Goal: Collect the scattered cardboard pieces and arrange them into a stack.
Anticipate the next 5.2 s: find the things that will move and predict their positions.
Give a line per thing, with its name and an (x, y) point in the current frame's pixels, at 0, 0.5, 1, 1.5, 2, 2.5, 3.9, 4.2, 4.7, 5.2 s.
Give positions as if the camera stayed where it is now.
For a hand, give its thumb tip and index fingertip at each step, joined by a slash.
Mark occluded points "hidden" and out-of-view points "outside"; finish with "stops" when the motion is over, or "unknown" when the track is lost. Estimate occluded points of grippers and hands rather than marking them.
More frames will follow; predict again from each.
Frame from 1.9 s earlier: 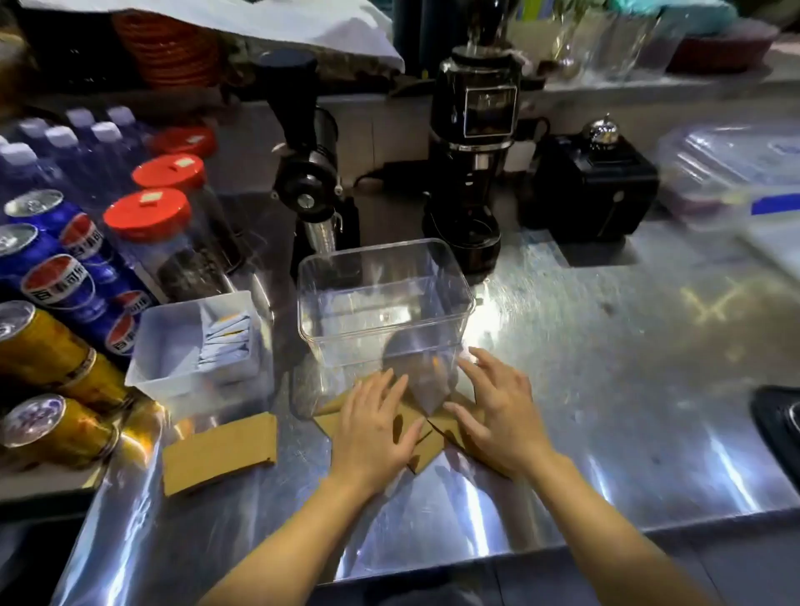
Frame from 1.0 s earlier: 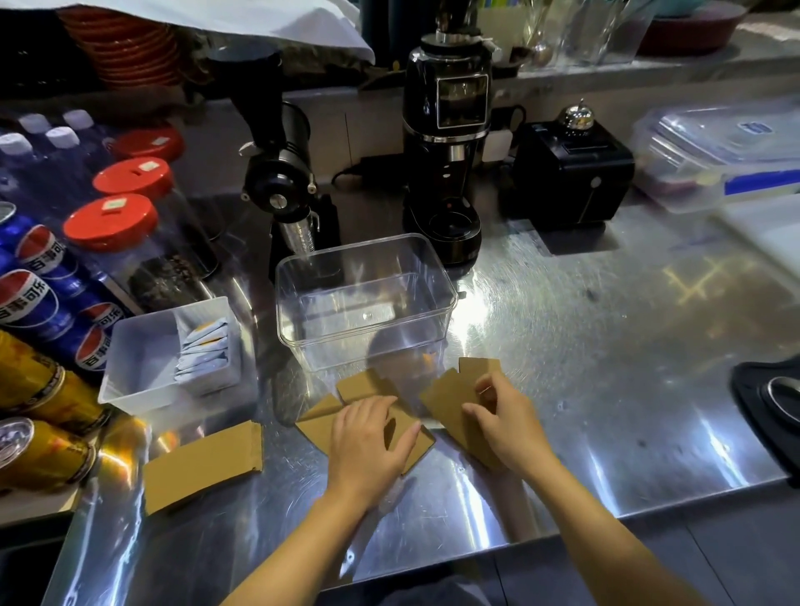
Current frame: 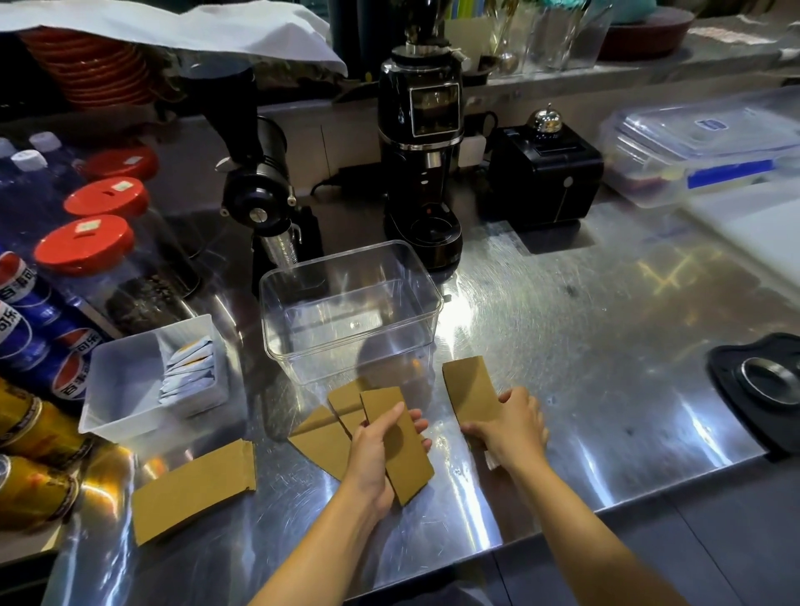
brown cardboard sleeve: (472, 395) (411, 415) (339, 441) (311, 453) (310, 450) hidden hidden hidden hidden hidden
brown cardboard sleeve: (352, 406) (352, 406) (352, 406) (305, 427) (299, 424) (215, 487) (290, 462) (253, 471) hidden hidden
brown cardboard sleeve: hidden hidden hidden hidden (408, 455) (408, 455) (398, 418) (360, 408) (311, 451) (262, 456)
left hand: (405, 406)/(415, 415) (404, 392)/(425, 399) (334, 400)/(326, 380) (306, 408)/(296, 394) (301, 402)/(303, 395) (303, 411)/(298, 386) (323, 403)/(318, 388) (300, 398)/(322, 403) (287, 409)/(282, 391) (230, 409)/(243, 404)
right hand: (462, 420)/(499, 402) (427, 422)/(438, 409) (390, 427)/(410, 415) (370, 437)/(395, 409) (388, 406)/(395, 402) (341, 438)/(338, 433) (415, 426)/(428, 417) (386, 416)/(396, 405) (336, 438)/(337, 438) (333, 495)/(362, 437)

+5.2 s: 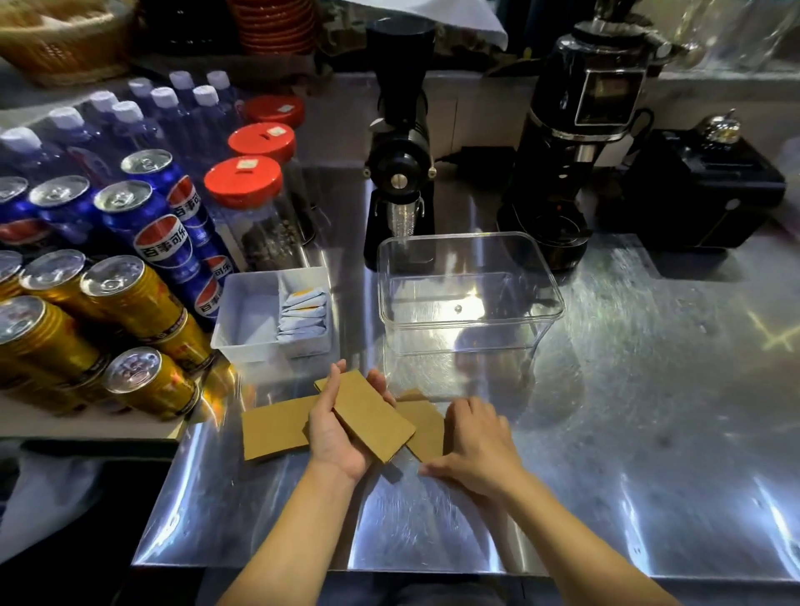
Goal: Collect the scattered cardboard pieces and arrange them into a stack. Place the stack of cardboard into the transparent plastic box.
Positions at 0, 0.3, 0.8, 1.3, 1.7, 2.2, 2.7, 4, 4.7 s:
brown cardboard sleeve: (370, 415) (368, 415) (392, 430) hidden hidden hidden hidden hidden hidden
brown cardboard sleeve: (422, 427) (438, 421) (422, 401) hidden hidden hidden hidden hidden hidden
gathered stack of cardboard sleeves: hidden hidden hidden (415, 437) (448, 419) (456, 418) (458, 418) (432, 404) (296, 417)
left hand: (345, 362)/(354, 361) (353, 369)/(352, 360) (393, 371)/(403, 366) (431, 423)/(415, 376) (441, 448)/(448, 421) (442, 411)/(433, 405) (428, 392)/(437, 409) (393, 405)/(392, 384) (257, 419)/(250, 411)
right hand: (416, 469)/(449, 422) (442, 430)/(463, 410) (425, 399)/(443, 385) (435, 403)/(433, 378) (463, 405)/(464, 385) (476, 410)/(481, 402) (485, 393)/(478, 404) (463, 406)/(468, 379) (325, 403)/(330, 398)

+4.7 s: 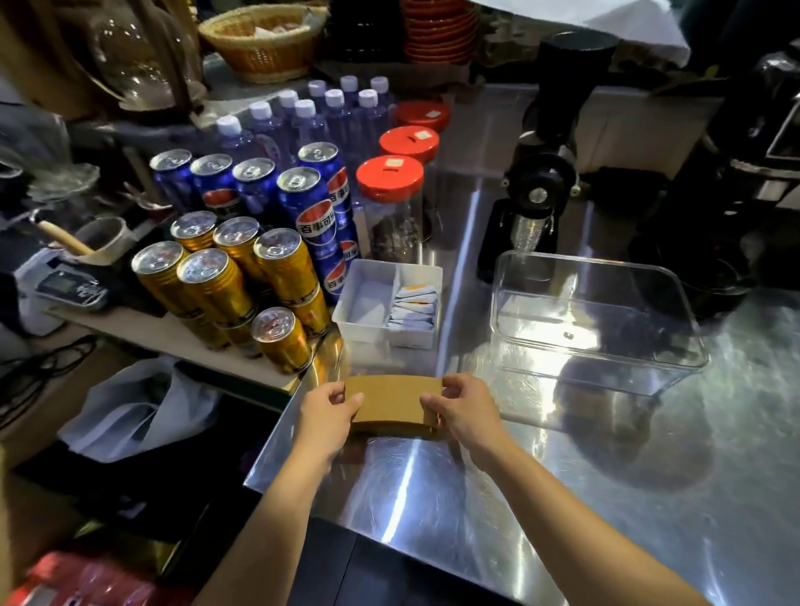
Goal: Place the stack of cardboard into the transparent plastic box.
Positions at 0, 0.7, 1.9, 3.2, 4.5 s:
gathered stack of cardboard sleeves: (392, 401) (416, 412) (573, 429) (574, 435) (568, 304)
left hand: (358, 394)/(352, 384) (413, 416)/(402, 400) (543, 386)/(562, 397) (536, 438)/(546, 401) (545, 294)/(543, 294)
right hand: (422, 395)/(427, 392) (434, 419)/(442, 411) (620, 410)/(601, 413) (609, 464)/(626, 430) (592, 307)/(595, 309)

